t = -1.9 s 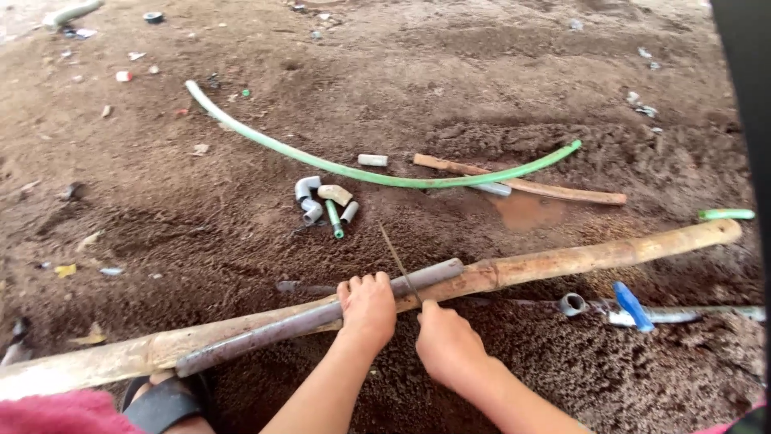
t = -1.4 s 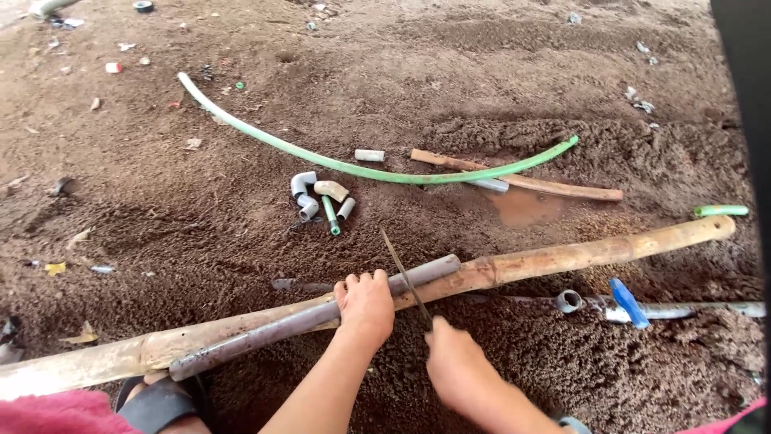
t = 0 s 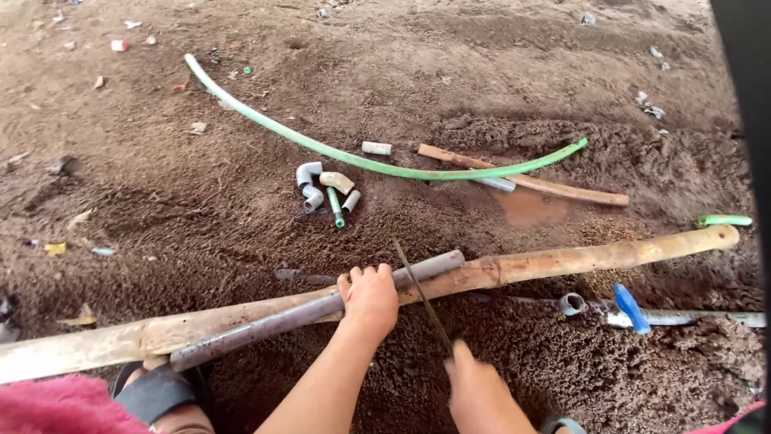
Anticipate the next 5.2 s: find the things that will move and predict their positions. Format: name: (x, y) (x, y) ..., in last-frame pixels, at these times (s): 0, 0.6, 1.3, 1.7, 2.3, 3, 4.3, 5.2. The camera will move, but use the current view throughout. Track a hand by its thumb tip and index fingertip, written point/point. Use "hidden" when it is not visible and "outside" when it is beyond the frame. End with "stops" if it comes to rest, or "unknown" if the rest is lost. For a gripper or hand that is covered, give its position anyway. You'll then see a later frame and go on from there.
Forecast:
thin hand saw blade: (423, 297) (423, 301) (412, 275) (427, 302) (459, 289) (441, 297) (426, 304) (415, 283)
right hand: (452, 371)/(454, 368) (453, 381)/(459, 379) (437, 340)/(440, 345) (457, 378)/(458, 378) (477, 365)/(468, 387) (470, 368)/(454, 365) (461, 379)/(452, 370) (455, 360)/(445, 363)

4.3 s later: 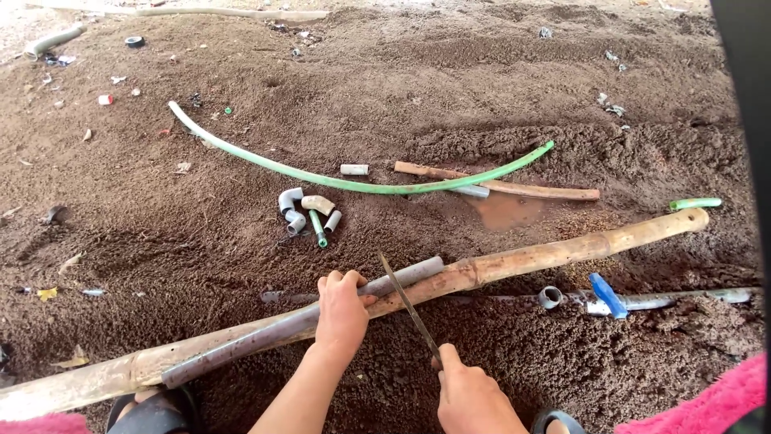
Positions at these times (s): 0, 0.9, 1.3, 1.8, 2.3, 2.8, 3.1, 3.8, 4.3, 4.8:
thin hand saw blade: (410, 306) (395, 287) (390, 278) (384, 267) (380, 263) (378, 263) (417, 305) (420, 309) (425, 312) (389, 275)
left hand: (362, 301)/(365, 287) (359, 304)/(363, 289) (362, 306)/(363, 288) (363, 317)/(365, 287) stops
right hand: (448, 375)/(440, 368) (439, 356)/(429, 361) (433, 345)/(420, 338) (423, 322)/(414, 313) (412, 312)/(407, 317) (413, 309)/(409, 316) (448, 366)/(452, 367) (451, 366)/(455, 372) (465, 382)/(470, 379) (424, 327)/(421, 327)

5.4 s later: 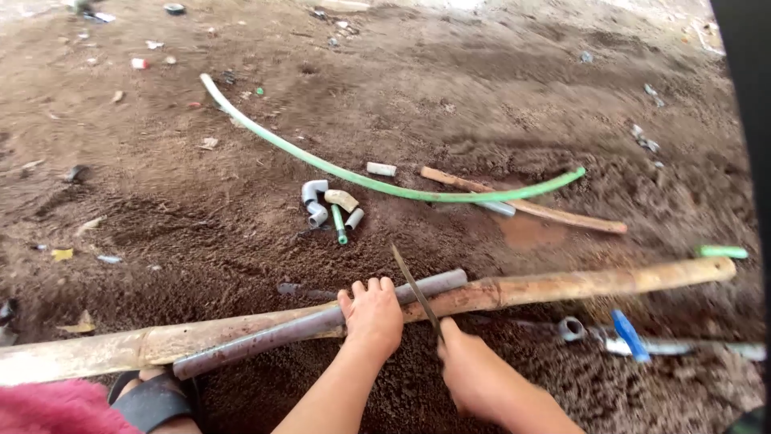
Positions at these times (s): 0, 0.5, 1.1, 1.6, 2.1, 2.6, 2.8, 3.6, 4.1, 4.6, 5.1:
thin hand saw blade: (418, 293) (408, 277) (405, 274) (436, 295) (446, 307) (440, 308) (400, 321) (447, 313) (429, 323) stops
left hand: (380, 318)/(382, 293) (377, 319)/(378, 291) (375, 320)/(378, 292) (378, 321)/(376, 288) (377, 312)/(374, 298) (372, 317)/(367, 296) (375, 317)/(365, 297) (394, 308)/(381, 284) (388, 304)/(385, 285) (395, 299)/(388, 287) (377, 312)/(383, 291)
right hand: (442, 352)/(440, 364) (438, 331)/(432, 333) (439, 329)/(427, 328) (457, 357)/(456, 370) (458, 363)/(446, 374) (469, 372)/(465, 385) (439, 393)/(439, 397) (480, 407)/(470, 393) (453, 399)/(451, 397) (463, 400)/(464, 405) (459, 401)/(459, 402)

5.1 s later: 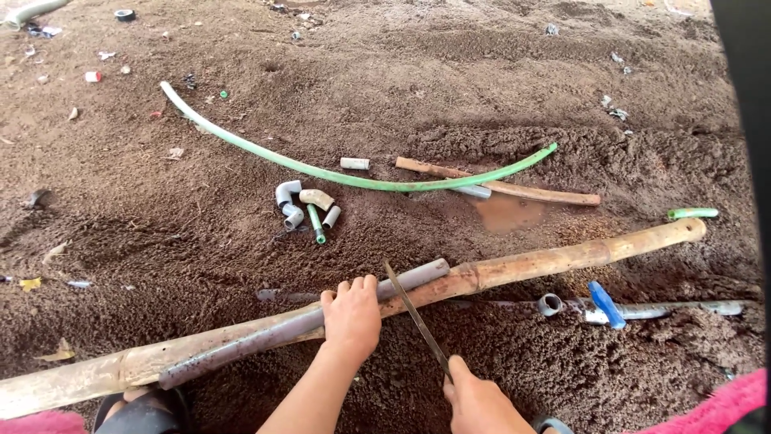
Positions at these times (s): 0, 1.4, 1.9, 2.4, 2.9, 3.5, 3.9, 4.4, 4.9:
thin hand saw blade: (418, 321) (389, 272) (393, 278) (400, 290) (407, 304) (411, 312) (400, 302) (413, 318) (414, 320)
right hand: (449, 392)/(449, 393) (422, 332)/(417, 333) (429, 346)/(423, 342) (426, 357)/(426, 360) (438, 380)/(436, 376) (451, 398)/(438, 382) (433, 385)/(430, 376) (447, 392)/(448, 394) (448, 402)/(449, 397)

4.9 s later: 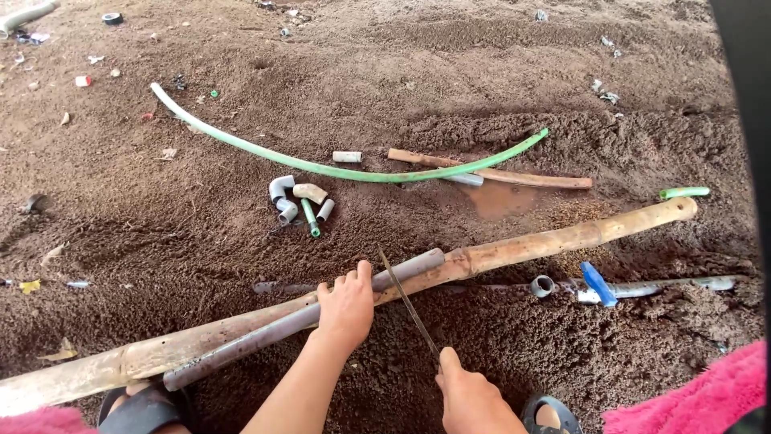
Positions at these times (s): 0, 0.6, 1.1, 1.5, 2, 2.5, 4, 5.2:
thin hand saw blade: (410, 307) (391, 278) (393, 274) (401, 287) (405, 298) (414, 305) (406, 298) (425, 319)
right hand: (445, 385)/(446, 380) (424, 339)/(423, 346) (423, 336)/(427, 342) (439, 358)/(439, 359) (456, 385)/(444, 365) (448, 374)/(456, 375) (451, 384)/(436, 363) (457, 388)/(458, 384)

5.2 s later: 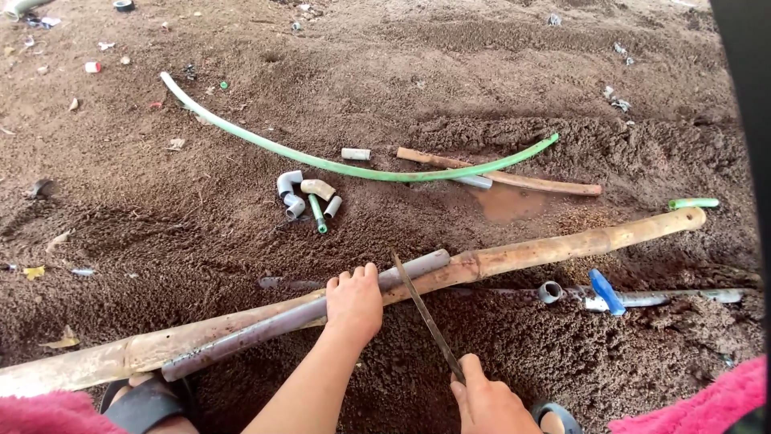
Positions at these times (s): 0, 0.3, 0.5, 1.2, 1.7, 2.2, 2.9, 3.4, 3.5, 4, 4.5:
thin hand saw blade: (428, 317) (422, 313) (414, 303) (404, 280) (415, 301) (409, 295) (430, 321) (424, 320) (423, 320) (412, 299) (412, 301)
right hand: (459, 387)/(460, 383) (458, 389)/(460, 388) (445, 371)/(447, 374) (437, 349)/(437, 351) (455, 378)/(447, 365) (457, 384)/(440, 356) (467, 384)/(467, 390) (461, 394)/(468, 391) (465, 399)/(461, 385) (454, 381)/(441, 363) (454, 391)/(441, 358)

